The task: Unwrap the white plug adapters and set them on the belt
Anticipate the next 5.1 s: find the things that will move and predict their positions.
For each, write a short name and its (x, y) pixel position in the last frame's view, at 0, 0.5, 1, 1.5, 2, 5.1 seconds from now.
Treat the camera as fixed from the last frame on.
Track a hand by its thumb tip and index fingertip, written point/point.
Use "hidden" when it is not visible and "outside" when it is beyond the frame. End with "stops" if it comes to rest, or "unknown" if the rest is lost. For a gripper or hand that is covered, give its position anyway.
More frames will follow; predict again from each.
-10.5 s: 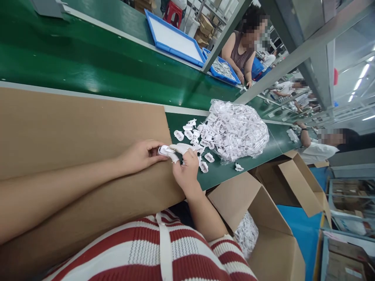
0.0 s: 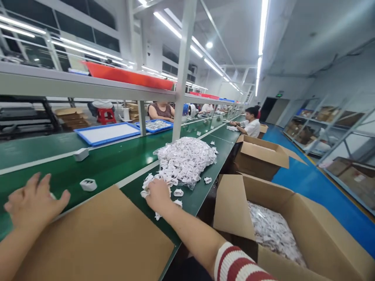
white adapter shell: (39, 211) (21, 222) (21, 222) (21, 222) (21, 222) hidden
white two-pin plug insert: (18, 218) outside outside outside outside hidden
white adapter shell: (88, 185) (98, 188) (117, 235) (112, 238) (105, 243) hidden
white two-pin plug insert: (145, 193) (139, 221) (140, 220) (141, 234) (122, 231) hidden
white adapter shell: hidden hidden hidden (125, 177) (125, 177) (113, 171)
left hand: (76, 186)/(52, 172) (104, 186)/(96, 188) (131, 232)/(131, 223) (129, 234)/(131, 223) (128, 235)/(130, 224) (116, 169)/(112, 170)
right hand: (147, 195)/(146, 193) (137, 224)/(140, 213) (137, 222)/(141, 212) (142, 235)/(142, 225) (134, 227)/(122, 225) (133, 235)/(133, 226)

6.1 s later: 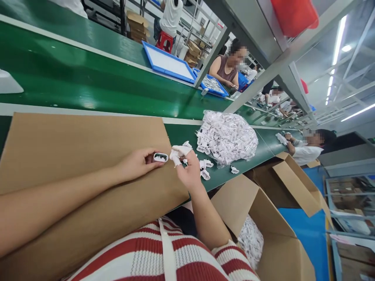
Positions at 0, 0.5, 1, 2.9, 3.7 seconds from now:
white adapter shell: (161, 158) (156, 157) (159, 155) hidden (124, 89)
white two-pin plug insert: (174, 157) (160, 155) (161, 154) hidden (122, 81)
white adapter shell: hidden hidden hidden (187, 105) (178, 124)
white two-pin plug insert: hidden hidden hidden (162, 144) (180, 147)
left hand: (165, 162)/(164, 156) (165, 162)/(164, 156) (164, 162)/(164, 154) (179, 107)/(183, 103) (175, 127)/(171, 123)
right hand: (174, 158)/(173, 149) (173, 162)/(163, 153) (172, 163)/(162, 154) (164, 150)/(171, 151) (187, 148)/(185, 144)

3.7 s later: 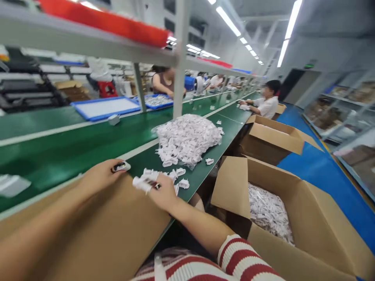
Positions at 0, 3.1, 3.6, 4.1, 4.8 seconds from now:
white adapter shell: (121, 166) (59, 163) stops
white two-pin plug insert: (139, 183) hidden (41, 164) (41, 164) hidden
white two-pin plug insert: hidden (138, 173) (139, 178) (137, 189) (138, 182)
left hand: (127, 167)/(125, 165) (123, 173)/(123, 161) (136, 183)/(138, 179) (136, 191)/(136, 190) (136, 187)/(138, 183)
right hand: (138, 183)/(139, 179) (142, 186)/(139, 179) (145, 190)/(139, 180) (148, 193)/(138, 184) (148, 188)/(140, 175)

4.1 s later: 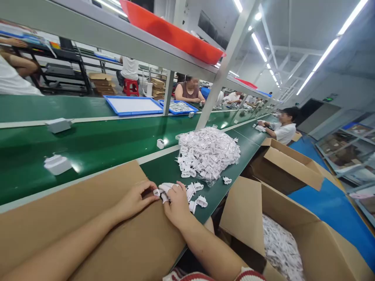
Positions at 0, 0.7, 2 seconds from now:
white two-pin plug insert: (158, 192) (160, 185) (154, 173)
left hand: (158, 195)/(156, 193) (159, 191)/(159, 186) (155, 177)/(155, 175)
right hand: (167, 199)/(159, 187) (168, 193)/(162, 178) (178, 184)/(176, 182)

